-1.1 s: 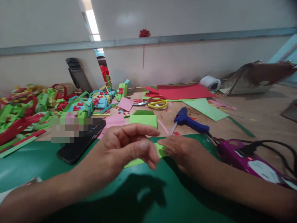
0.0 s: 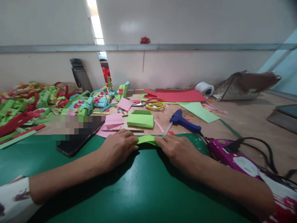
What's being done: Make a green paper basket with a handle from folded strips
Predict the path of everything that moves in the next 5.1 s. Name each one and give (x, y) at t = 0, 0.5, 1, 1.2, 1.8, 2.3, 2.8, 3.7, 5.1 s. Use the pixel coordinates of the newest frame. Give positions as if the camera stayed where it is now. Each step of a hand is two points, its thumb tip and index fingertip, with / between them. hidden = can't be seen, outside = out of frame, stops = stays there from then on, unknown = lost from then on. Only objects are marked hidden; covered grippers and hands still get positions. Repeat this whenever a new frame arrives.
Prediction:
light green paper strip: hidden (141, 144) (140, 153) (140, 158) (143, 167) (142, 163) (137, 159) (140, 160) (147, 159)
light green paper strip: (146, 140) (141, 134) (145, 136) (139, 134) stops
left hand: (136, 146)/(137, 144) (130, 132)/(131, 136) (125, 138)/(126, 145) (123, 158)/(125, 165) (126, 166)/(133, 170) (128, 173)/(134, 173) (118, 165)/(126, 165) (127, 162)/(130, 172) (132, 158)/(127, 168)
right hand: (166, 146)/(158, 144) (162, 147)/(153, 145) (155, 158)/(151, 160) (160, 170)/(148, 163) (168, 167)/(155, 169) (163, 171)/(151, 167) (150, 171)/(152, 170) (158, 161)/(158, 171) (167, 155)/(174, 165)

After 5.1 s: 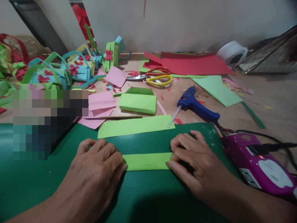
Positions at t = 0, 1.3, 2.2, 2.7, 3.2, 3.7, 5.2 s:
light green paper strip: (146, 162) (147, 162) (145, 161) (143, 161) (138, 162) (146, 163) (126, 171)
left hand: (125, 161)/(119, 171) (123, 158)/(117, 170) (122, 156)/(115, 169) (121, 160)/(124, 164) (122, 174)/(141, 168) (123, 177)/(142, 171) (105, 173)/(101, 184)
right hand: (172, 155)/(180, 169) (174, 155)/(176, 164) (173, 154)/(174, 161) (174, 162)/(161, 158) (163, 177)/(141, 167) (186, 179)/(166, 168) (150, 167)/(150, 176)

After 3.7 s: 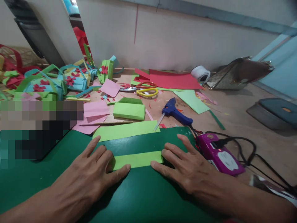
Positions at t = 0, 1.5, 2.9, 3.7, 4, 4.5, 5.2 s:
light green paper strip: (136, 160) (119, 169) (114, 168) (121, 167) (117, 168) (117, 170) (140, 164)
left hand: (116, 173)/(132, 167) (99, 172)/(96, 183) (92, 169)/(90, 180) (112, 181)/(133, 174) (90, 180)/(112, 175) (80, 202)/(109, 185) (136, 183)/(139, 178)
right hand: (168, 172)/(152, 164) (139, 164)/(139, 171) (139, 162)/(138, 170) (143, 164)/(138, 169) (141, 163)/(137, 167) (142, 164)/(134, 165) (171, 174)/(165, 170)

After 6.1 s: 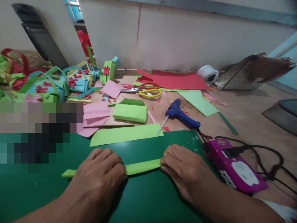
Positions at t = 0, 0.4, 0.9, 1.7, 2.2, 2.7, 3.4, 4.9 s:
light green paper strip: (132, 168) (131, 166) (131, 166) (128, 166) (128, 167) (121, 168) (123, 168) (113, 177)
left hand: (124, 169)/(121, 181) (114, 167)/(109, 175) (116, 165)/(109, 175) (115, 162)/(106, 176) (112, 163)/(116, 165) (115, 176)/(132, 170) (115, 176)/(130, 170) (86, 180)/(86, 194)
right hand: (166, 163)/(168, 175) (163, 158)/(168, 171) (163, 156)/(166, 168) (162, 156)/(166, 168) (162, 157)/(158, 160) (153, 176)/(130, 165) (189, 172)/(167, 161) (143, 172)/(151, 182)

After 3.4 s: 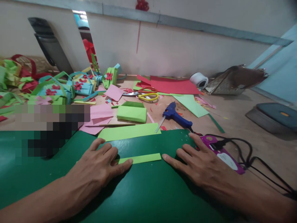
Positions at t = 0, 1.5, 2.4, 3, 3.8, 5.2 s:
light green paper strip: (128, 160) (119, 168) (119, 168) (120, 168) (123, 168) (129, 167)
left hand: (121, 166)/(133, 162) (97, 170)/(96, 182) (100, 165)/(95, 178) (100, 164)/(104, 161) (100, 178)/(121, 169) outside/(101, 179)
right hand: (183, 163)/(164, 155) (144, 164)/(151, 171) (144, 157)/(148, 168) (144, 159)/(144, 162) (147, 158)/(146, 161) (178, 169)/(167, 162)

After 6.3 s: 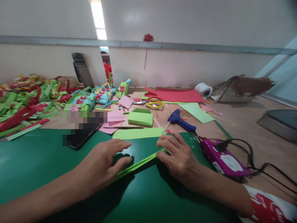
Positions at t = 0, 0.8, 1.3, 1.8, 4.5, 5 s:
light green paper strip: (137, 165) (146, 156) (144, 157) (144, 157) (150, 155) (151, 155)
blue hot glue gun: (178, 120) (178, 119) (175, 118) (195, 119) (204, 159) (209, 158)
left hand: (128, 155)/(131, 145) (137, 158)/(140, 160) (134, 159)/(138, 159) (135, 158)/(136, 162) (136, 160)/(148, 160) (136, 162)/(150, 160)
right hand: (162, 151)/(159, 158) (184, 123)/(183, 117) (174, 123)/(173, 114) (192, 130)/(193, 128) (229, 204)/(213, 183) (230, 200)/(214, 181)

